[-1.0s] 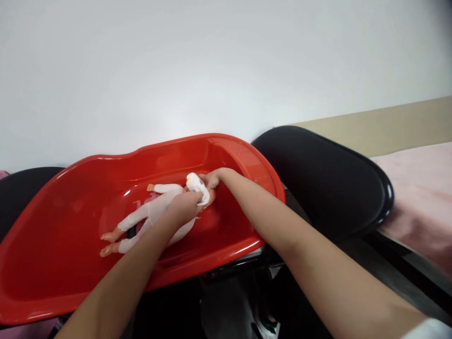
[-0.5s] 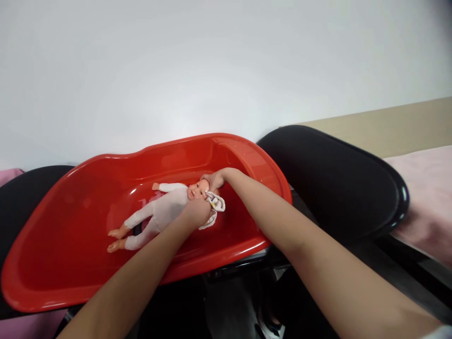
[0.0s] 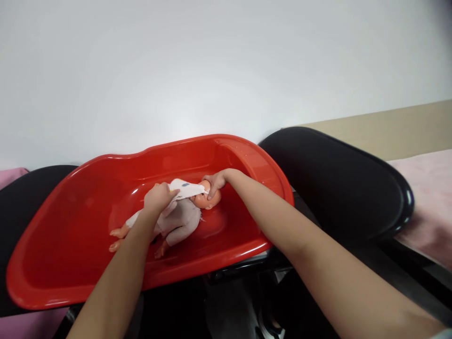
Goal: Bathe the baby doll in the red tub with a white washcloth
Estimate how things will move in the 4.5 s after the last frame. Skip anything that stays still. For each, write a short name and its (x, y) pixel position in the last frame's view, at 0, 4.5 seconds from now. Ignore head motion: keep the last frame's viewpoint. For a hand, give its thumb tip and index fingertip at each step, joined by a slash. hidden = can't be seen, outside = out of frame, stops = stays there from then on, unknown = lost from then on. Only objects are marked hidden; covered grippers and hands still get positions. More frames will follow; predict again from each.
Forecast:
white patterned washcloth: (179, 192) (154, 203)
left hand: (180, 190)/(171, 193) (158, 200)/(159, 200)

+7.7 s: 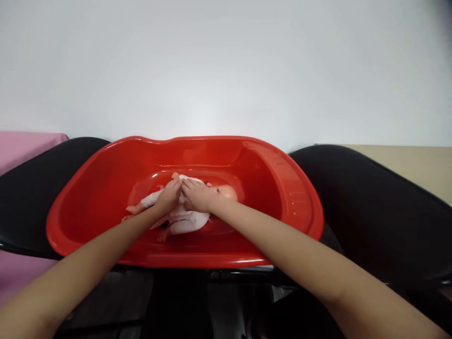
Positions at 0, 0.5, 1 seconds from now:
white patterned washcloth: (182, 195) (165, 199) (152, 200)
right hand: (186, 206)/(177, 187) (184, 218)/(183, 195) (184, 218)/(182, 195)

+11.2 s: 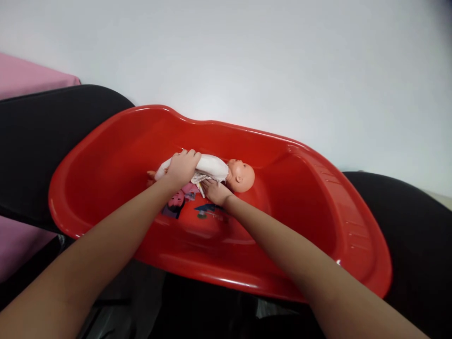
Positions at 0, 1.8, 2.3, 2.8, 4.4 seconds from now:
white patterned washcloth: (203, 180) (223, 187) (202, 195) (202, 177) (202, 180)
right hand: (205, 189)/(198, 183) (223, 197)/(216, 191) (201, 218)/(202, 217) (199, 188)/(189, 184) (206, 190)/(198, 185)

